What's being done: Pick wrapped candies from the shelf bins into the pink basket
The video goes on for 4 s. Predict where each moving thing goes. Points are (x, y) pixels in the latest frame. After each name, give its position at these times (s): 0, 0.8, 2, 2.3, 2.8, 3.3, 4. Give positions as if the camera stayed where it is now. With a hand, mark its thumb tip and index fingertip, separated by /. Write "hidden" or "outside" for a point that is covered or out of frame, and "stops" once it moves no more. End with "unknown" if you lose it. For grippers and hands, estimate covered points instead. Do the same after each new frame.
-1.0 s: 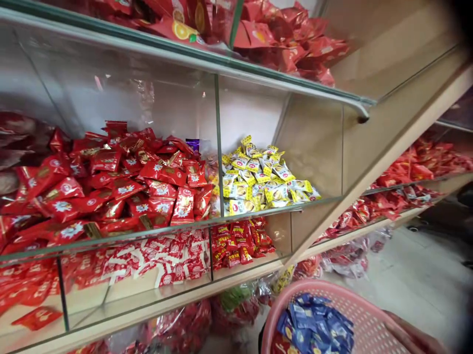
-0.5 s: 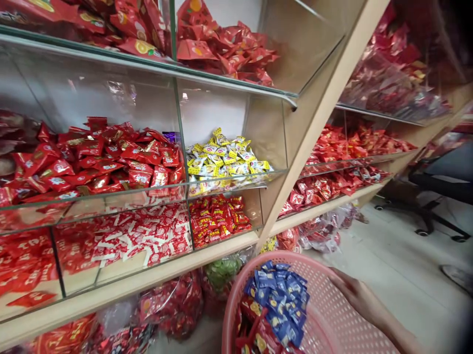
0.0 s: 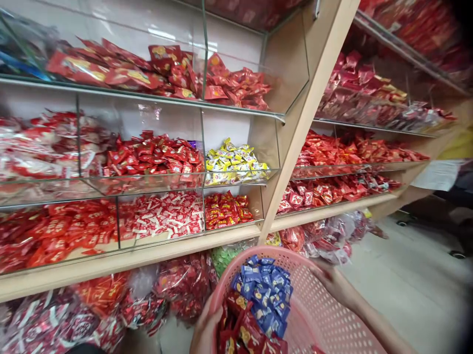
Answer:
pink plastic basket: (288, 313) (220, 343) (201, 318) (201, 311) (191, 318) (192, 341) (191, 320)
left hand: (222, 302)/(223, 282) outside/(126, 333) (143, 268)/(151, 261) (161, 261)/(171, 260) (155, 263)/(163, 270) (124, 291)/(138, 294) (94, 331)/(111, 321)
right hand: (312, 269)/(305, 258) (251, 261)/(247, 258) (233, 249)/(236, 255) (232, 248)/(232, 253) unknown

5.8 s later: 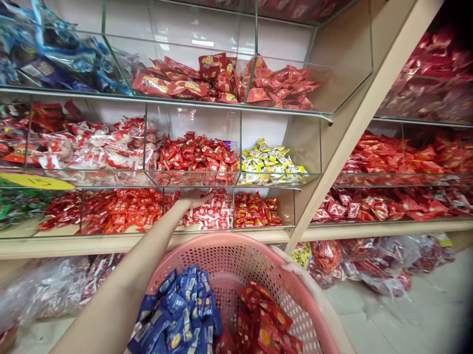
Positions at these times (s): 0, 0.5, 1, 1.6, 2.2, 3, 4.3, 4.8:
pink plastic basket: (225, 305) (223, 307) (226, 305) (227, 325) (224, 319) (227, 320) (201, 312) (201, 314)
left hand: (213, 195)/(206, 194) (211, 216)/(207, 208) (230, 195)/(228, 194) (260, 294)/(267, 293) outside (269, 321)/(264, 281) unknown
right hand: (281, 260)/(272, 245) (285, 255)/(277, 248) (281, 259)/(272, 247) (281, 257)/(272, 252) (281, 266)/(272, 250) (282, 261)/(273, 254) (261, 262)/(252, 247) (256, 261)/(249, 248)

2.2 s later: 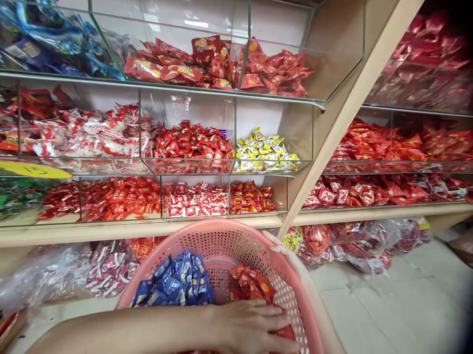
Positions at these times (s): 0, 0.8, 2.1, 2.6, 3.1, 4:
pink plastic basket: (220, 293) (223, 294) (200, 288) (199, 290) (201, 288) (206, 296)
small red-and-white wrapped candies: hidden hidden hidden hidden (209, 207) (203, 260)
left hand: outside/(301, 350) (259, 289)/(256, 259) unknown
right hand: (273, 246)/(265, 233) (273, 242)/(265, 237) (254, 244)/(246, 231) (250, 244)/(244, 233) (204, 211)/(207, 213) (207, 253)/(208, 257)

